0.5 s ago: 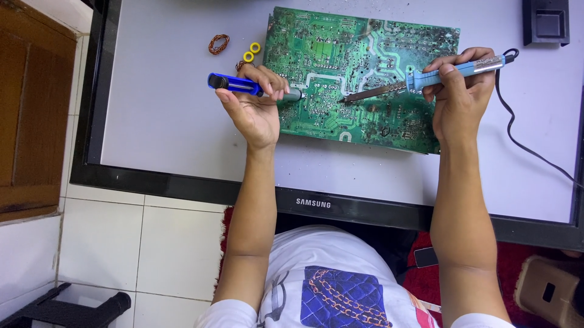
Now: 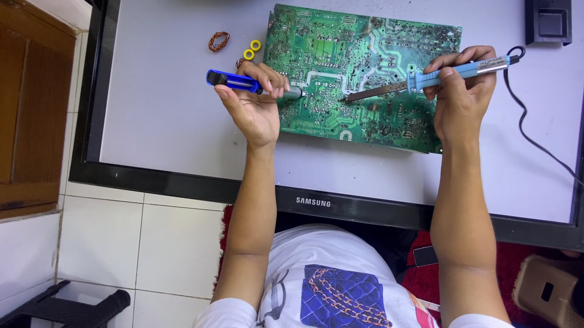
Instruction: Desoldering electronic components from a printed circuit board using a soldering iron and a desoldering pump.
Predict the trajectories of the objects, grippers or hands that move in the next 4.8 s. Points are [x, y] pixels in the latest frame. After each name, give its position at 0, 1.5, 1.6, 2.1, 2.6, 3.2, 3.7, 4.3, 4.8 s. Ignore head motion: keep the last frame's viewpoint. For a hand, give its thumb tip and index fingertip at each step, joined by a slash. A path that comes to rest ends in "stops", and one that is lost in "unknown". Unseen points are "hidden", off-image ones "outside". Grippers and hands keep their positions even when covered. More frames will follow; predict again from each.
light blue soldering iron: [427, 80] [423, 79] [421, 80] [427, 77] [418, 74] [418, 75] [439, 66] [435, 66] [442, 64]
blue and silver desoldering pump: [256, 86] [257, 87] [256, 87] [256, 87] [255, 87] [250, 84] [233, 80] [243, 84] [245, 81]
left hand: [218, 88]/[266, 90] [218, 88]/[267, 93] [218, 87]/[266, 92] [216, 87]/[266, 91] [217, 88]/[267, 92] [221, 82]/[256, 83] [202, 60]/[220, 66] [222, 62]/[235, 69] [222, 59]/[236, 67]
right hand: [443, 69]/[462, 61] [440, 62]/[459, 61] [437, 62]/[457, 60] [446, 58]/[464, 59] [437, 62]/[456, 63] [440, 62]/[459, 62] [462, 51]/[473, 58] [460, 52]/[471, 56] [468, 51]/[476, 55]

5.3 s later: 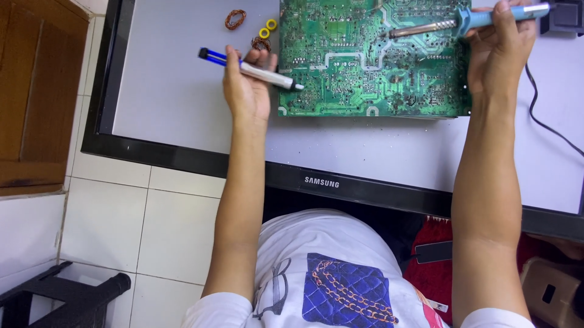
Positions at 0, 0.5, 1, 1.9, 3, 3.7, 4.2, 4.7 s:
light blue soldering iron: [472, 20] [428, 57] [424, 66] [407, 67] [405, 57] [407, 62] stops
blue and silver desoldering pump: [250, 70] [252, 87] [264, 91] [259, 87] [243, 24] [248, 30] stops
left hand: [227, 48]/[238, 54] [269, 72]/[266, 65] [284, 76]/[275, 74] [276, 70]/[273, 67] [228, 9]/[236, 3] [239, 22]/[242, 10] [243, 22]/[242, 12] [246, 25]/[243, 14]
right hand: [498, 1]/[497, 7] [449, 41]/[461, 42] [445, 47]/[457, 47] [425, 51]/[439, 49] [422, 36]/[437, 34] [426, 41]/[439, 40] stops

